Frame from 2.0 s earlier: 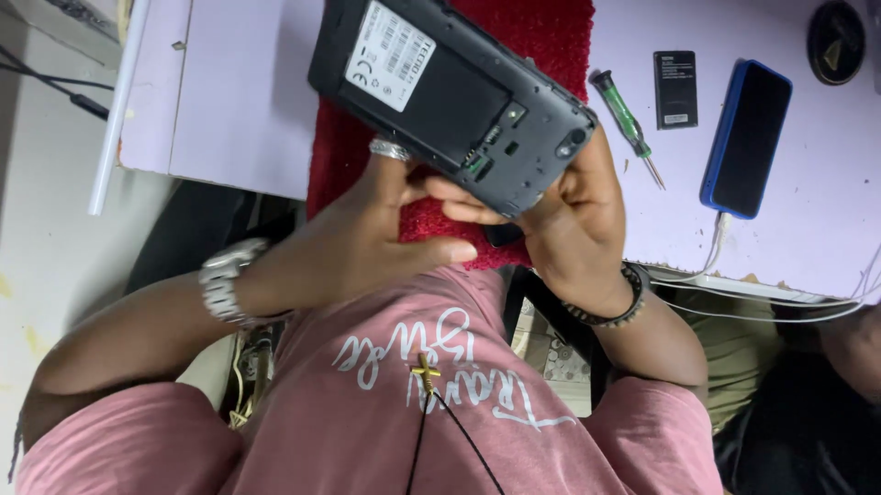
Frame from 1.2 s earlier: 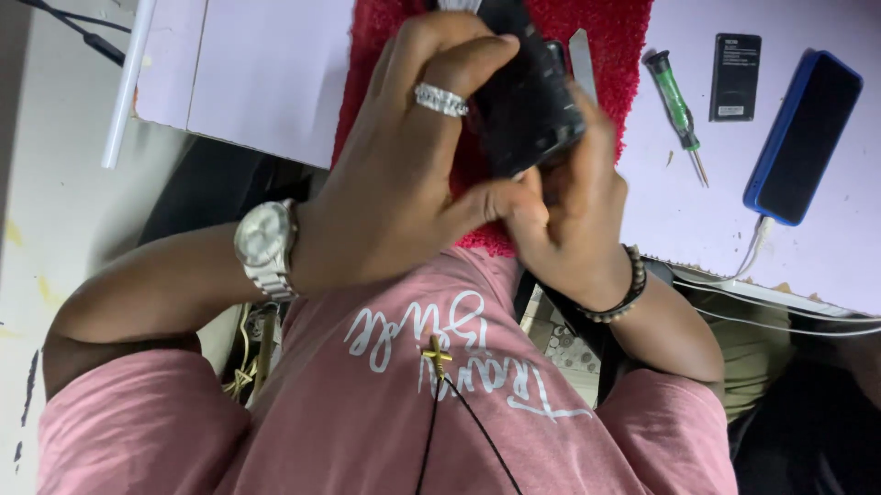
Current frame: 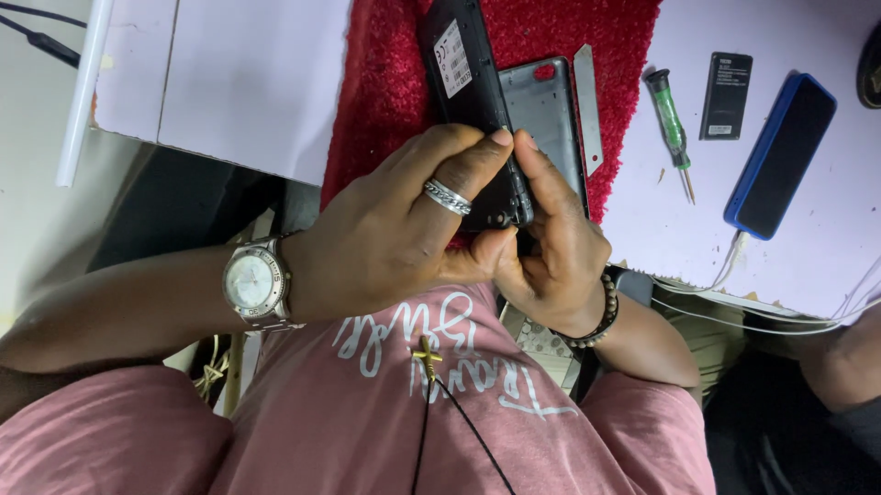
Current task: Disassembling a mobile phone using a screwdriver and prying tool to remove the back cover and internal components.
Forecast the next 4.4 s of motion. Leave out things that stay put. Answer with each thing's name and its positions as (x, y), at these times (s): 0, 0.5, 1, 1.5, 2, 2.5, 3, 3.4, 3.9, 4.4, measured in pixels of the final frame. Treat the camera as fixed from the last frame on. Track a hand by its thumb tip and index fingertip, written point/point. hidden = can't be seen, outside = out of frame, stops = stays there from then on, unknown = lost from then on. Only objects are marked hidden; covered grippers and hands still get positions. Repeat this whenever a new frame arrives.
black Tecno phone with back cover off: (476, 110) (474, 111) (493, 103) (471, 123) (493, 109) (492, 113) (488, 112) (489, 113) (491, 142) (497, 184)
left hand: (514, 228)/(502, 137) (515, 230)/(503, 141) (585, 256)/(559, 142) (551, 240)/(555, 201) (535, 221)/(551, 187) (526, 228)/(531, 169) (523, 229)/(526, 170) (525, 223)/(526, 170) (495, 205)/(546, 162) (515, 199)/(529, 148)
right hand: (496, 238)/(534, 149) (497, 240)/(535, 149) (570, 213)/(599, 124) (559, 240)/(584, 149) (541, 241)/(583, 151) (527, 237)/(557, 157) (532, 228)/(557, 154) (535, 223)/(557, 149) (563, 204)/(561, 129) (565, 195)/(563, 137)

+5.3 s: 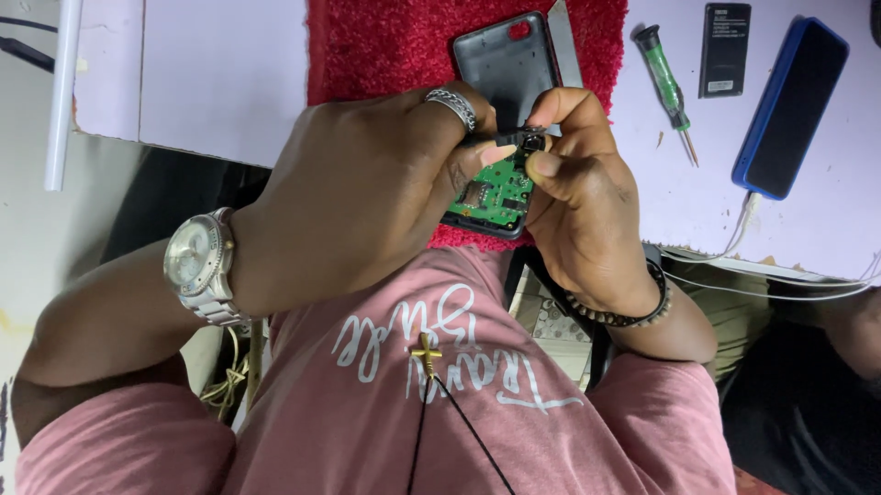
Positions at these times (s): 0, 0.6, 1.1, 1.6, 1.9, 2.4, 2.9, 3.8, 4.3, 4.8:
black Tecno phone with back cover off: (468, 172) (424, 151) (429, 147) (420, 165) (424, 159) (424, 156) (461, 78) (360, 68) (438, 78) (433, 79)
green-handled screwdriver: (668, 92) (668, 92) (668, 92) (668, 92) (668, 92) (668, 92) (668, 92) (668, 92) (737, 48) (630, 167)
left hand: (495, 154)/(484, 129) (517, 219)/(527, 179) (484, 145)/(494, 103) (488, 113)/(497, 127) (496, 145)/(494, 122) (442, 196)/(451, 180) (505, 215)/(346, 75) (449, 227)/(483, 116) (460, 211)/(490, 141) (478, 194)/(492, 149)
right hand: (533, 160)/(540, 127) (537, 225)/(533, 136) (546, 224)/(534, 131) (547, 244)/(540, 152) (547, 239)/(542, 148) (545, 246)/(541, 150) (579, 203)/(591, 97) (519, 243)/(545, 191) (729, 55)/(722, 36) (657, 175)/(618, 117)

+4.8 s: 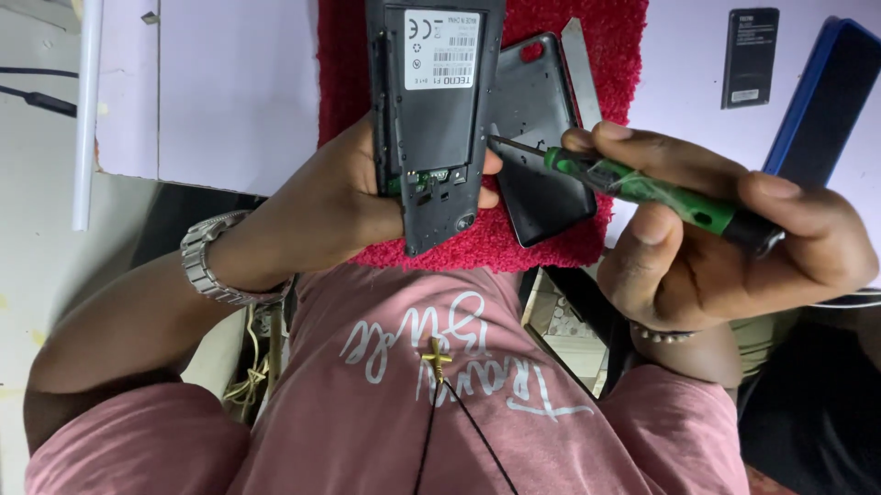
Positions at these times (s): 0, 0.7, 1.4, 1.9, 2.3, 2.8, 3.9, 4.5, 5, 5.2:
black Tecno phone with back cover off: (435, 103) (435, 104) (443, 110) (442, 110) (447, 110) (444, 109) (439, 109) (435, 107) (446, 102) (531, 148)
green-handled screwdriver: (636, 187) (619, 189) (605, 193) (600, 189) (606, 197) (608, 208) (599, 205) (597, 210) (683, 175) (715, 206)
left hand: (480, 216)/(495, 170) (470, 215)/(482, 157) (469, 215)/(485, 161) (466, 213)/(484, 157) (474, 216)/(487, 158) (465, 224)/(484, 162) (471, 228)/(476, 165) (472, 225)/(476, 164) (485, 233)/(526, 147) (535, 270)/(578, 172)
right hand: (665, 194)/(625, 135) (624, 209)/(597, 147) (610, 203)/(613, 176) (603, 193)/(611, 190) (621, 219)/(652, 235) (611, 236)/(660, 219) (590, 230)/(642, 221) (595, 224)/(643, 233) (687, 154)/(714, 163) (667, 165)/(683, 175)

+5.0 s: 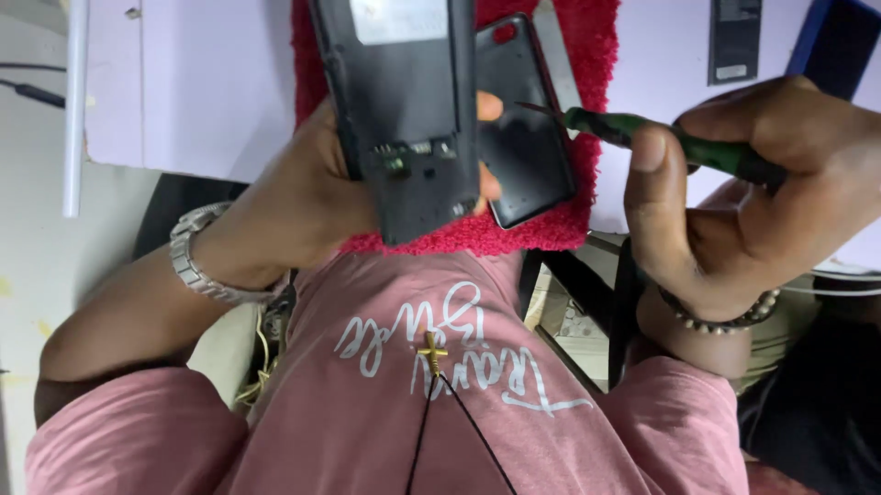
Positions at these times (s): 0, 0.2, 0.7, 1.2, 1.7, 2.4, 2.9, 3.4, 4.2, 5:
black Tecno phone with back cover off: (403, 76) (493, 119) (509, 128) (440, 73) (402, 74) (401, 73) (387, 74) (403, 78) (397, 77) (383, 71)
green-handled screwdriver: (640, 135) (672, 163) (767, 133) (646, 28) (626, 25) stops
flat metal prying blade: (556, 58) (556, 58) (556, 58) (556, 58) (556, 58) (556, 58) (556, 58) (551, 54) (566, 141) (519, 165)
left hand: (446, 204)/(492, 121) (498, 240)/(548, 146) (528, 235)/(559, 157) (471, 204)/(508, 109) (439, 190)/(483, 128) (468, 231)/(482, 146) (424, 184)/(477, 104) (451, 223)/(486, 120) (433, 188)/(481, 102) (413, 170)/(478, 113)
right hand: (655, 121)/(686, 131) (637, 134)/(658, 146) (699, 108)/(724, 149) (594, 111)/(651, 73) (438, 222)/(502, 160) (428, 214)/(489, 164) (588, 98)/(640, 87) (552, 79)/(582, 60) (574, 147)/(591, 181) (529, 171)/(542, 186)

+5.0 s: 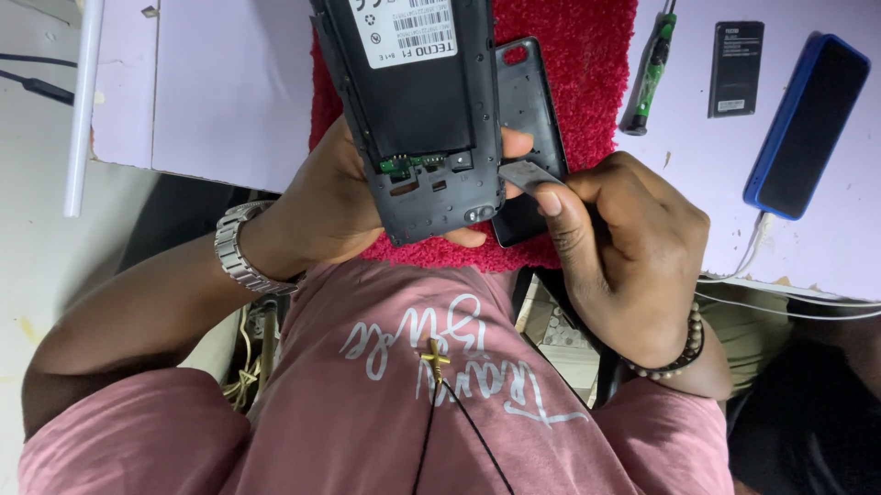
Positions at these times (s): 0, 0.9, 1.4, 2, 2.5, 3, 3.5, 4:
black Tecno phone with back cover off: (416, 85) (385, 79) (387, 74) (386, 89) (386, 80) (383, 87) (402, 79) (392, 79)
flat metal prying blade: (537, 183) (512, 174) (511, 168) (519, 171) (515, 175) (519, 171) (518, 173) (517, 163)
left hand: (442, 186)/(503, 131) (458, 186)/(492, 113) (473, 207)/(480, 106) (480, 225)/(498, 129) (477, 214)/(496, 116) (482, 227)/(507, 130) (475, 226)/(493, 108) (449, 179)/(506, 130)
right hand: (550, 191)/(559, 206) (512, 196)/(539, 225) (513, 194)/(538, 218) (521, 190)/(538, 224) (504, 190)/(550, 229) (516, 184)/(521, 223) (514, 193)/(557, 232) (522, 177)/(523, 222)

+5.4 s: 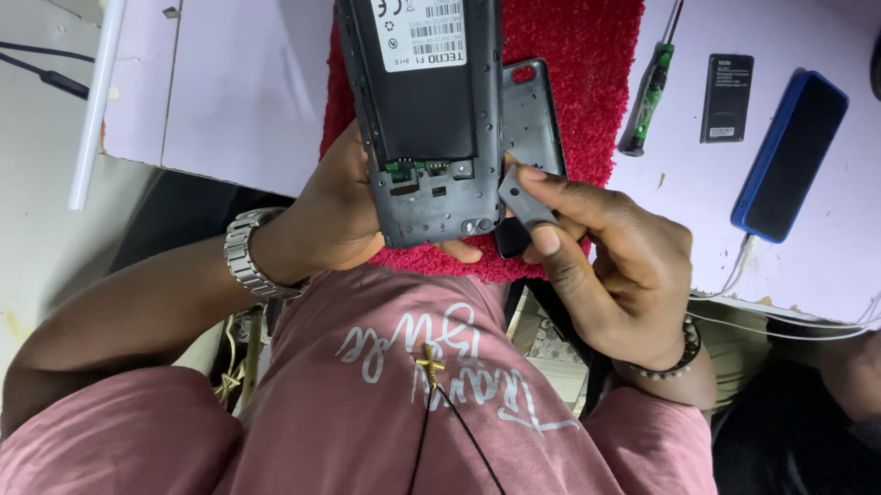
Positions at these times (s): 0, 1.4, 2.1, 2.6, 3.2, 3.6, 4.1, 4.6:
black Tecno phone with back cover off: (424, 89) (422, 88) (428, 98) (424, 114) (429, 101) (424, 103) (414, 88) (428, 96)
flat metal prying blade: (533, 209) (531, 197) (525, 192) (509, 203) (492, 197) (517, 181) (598, 92) (617, 187)
left hand: (444, 201)/(483, 137) (449, 208)/(489, 128) (461, 237)/(488, 149) (481, 249)/(496, 174) (463, 223)/(463, 139) (453, 212)/(462, 118) (438, 190)/(493, 122) (470, 199)/(506, 108)
right hand: (539, 230)/(538, 179) (543, 222)/(542, 176) (540, 222)/(549, 177) (532, 226)/(532, 194) (513, 208)/(520, 178) (529, 203)/(529, 158) (618, 121)/(621, 92) (473, 260)/(507, 156)

